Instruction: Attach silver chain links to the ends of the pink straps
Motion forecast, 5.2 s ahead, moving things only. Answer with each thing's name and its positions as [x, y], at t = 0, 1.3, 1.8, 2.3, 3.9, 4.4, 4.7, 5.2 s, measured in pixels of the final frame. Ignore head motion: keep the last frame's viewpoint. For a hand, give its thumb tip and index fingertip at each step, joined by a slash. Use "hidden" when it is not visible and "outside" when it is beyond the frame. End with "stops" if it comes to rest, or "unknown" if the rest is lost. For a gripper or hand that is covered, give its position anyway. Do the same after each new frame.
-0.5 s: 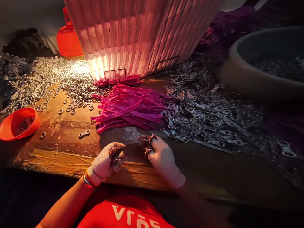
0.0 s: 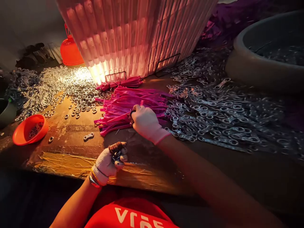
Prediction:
pink strap: [138, 109] [130, 159] [114, 161] [124, 160] [129, 160] [128, 160] stops
handful of silver rings: [119, 157] [132, 152] hidden hidden hidden hidden hidden hidden
silver chain link: hidden hidden hidden hidden [159, 163] [157, 162] [156, 160] [154, 158]
left hand: [121, 145]/[123, 146] [145, 151]/[142, 155] [135, 153]/[137, 156] [144, 159]/[142, 163] [143, 156]/[142, 162] unknown
right hand: [135, 119]/[134, 117] [154, 162]/[150, 163] [149, 155]/[147, 154] [151, 160]/[148, 145] [219, 196]/[225, 187] outside [217, 214]/[223, 216] [234, 210]/[234, 207]

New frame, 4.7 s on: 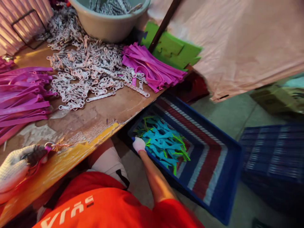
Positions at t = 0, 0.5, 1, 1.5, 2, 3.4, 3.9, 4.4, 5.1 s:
pink strap: [8, 197] [1, 205] outside outside hidden outside outside outside outside
silver chain link: [51, 158] [46, 159] [40, 166] [35, 167] hidden [41, 151] [63, 143] [65, 146] [65, 146]
silver chain link: hidden hidden hidden hidden hidden hidden hidden [70, 119] [33, 129]
blue plastic crate: [188, 152] [161, 155] hidden hidden hidden hidden hidden hidden hidden
right hand: [131, 143]/[133, 141] [123, 140]/[124, 137] [48, 166]/[37, 155] [36, 169]/[45, 163] [46, 161]/[47, 159] [51, 151]/[50, 157] [70, 141]/[70, 146] [74, 125]/[75, 129] [24, 127]/[33, 126]

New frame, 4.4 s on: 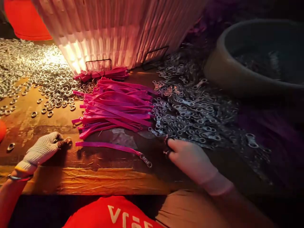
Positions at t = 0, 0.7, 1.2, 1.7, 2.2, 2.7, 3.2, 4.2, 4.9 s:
handful of silver rings: hidden [137, 158] [134, 158] [131, 159] [134, 161] [136, 163] [127, 152] [128, 168] hidden
silver chain link: [167, 140] [160, 140] [153, 152] [155, 141] [156, 140] [153, 149] [162, 139] [146, 160] [162, 125]
left hand: [68, 141]/[63, 144] [155, 149]/[151, 142] [155, 159]/[150, 155] [149, 144]/[149, 150] [148, 147]/[150, 150] [151, 150]/[149, 154] [133, 138]/[139, 142] [145, 156]/[138, 162] [140, 121]/[142, 118]
right hand: [169, 149]/[168, 153] [158, 137]/[151, 134] [144, 152]/[134, 142] [150, 145]/[147, 135] [153, 142]/[149, 136] [153, 151]/[143, 140] [156, 141]/[151, 136] [145, 164]/[149, 168] [165, 132]/[159, 130]

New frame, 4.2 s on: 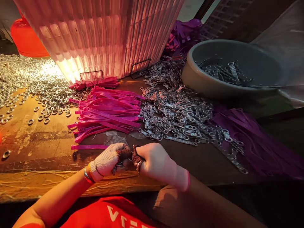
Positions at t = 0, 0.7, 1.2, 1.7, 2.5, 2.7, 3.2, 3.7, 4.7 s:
pink strap: hidden [135, 116] [122, 148] [120, 157] [125, 153] [114, 150] [92, 150] stops
handful of silver rings: [119, 165] hidden hidden hidden hidden hidden [109, 160] [118, 159] hidden
silver chain link: [132, 154] [152, 124] [149, 139] [145, 161] [134, 157] [139, 154] [130, 149] stops
silver chain link: hidden hidden hidden hidden hidden hidden [142, 132] [124, 150] [125, 155]
left hand: [133, 153]/[128, 159] [130, 123]/[132, 121] unknown
right hand: [134, 161]/[138, 164] [150, 132]/[146, 130] [132, 154]/[136, 150] [135, 159]/[134, 155] [137, 162]/[137, 159] [136, 157]/[138, 155] [146, 138]/[143, 137] [119, 156]/[116, 150] [134, 160]/[131, 161]

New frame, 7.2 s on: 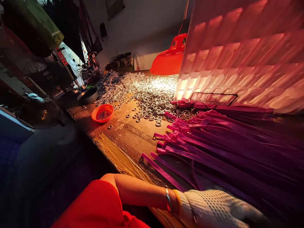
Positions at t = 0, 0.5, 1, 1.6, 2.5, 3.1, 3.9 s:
pink strap: [194, 174] [200, 176] [207, 177] [172, 163] stops
handful of silver rings: hidden hidden hidden [205, 186] [209, 198] [212, 207] [223, 211]
silver chain link: hidden hidden hidden outside [235, 207] [262, 216] [262, 227]

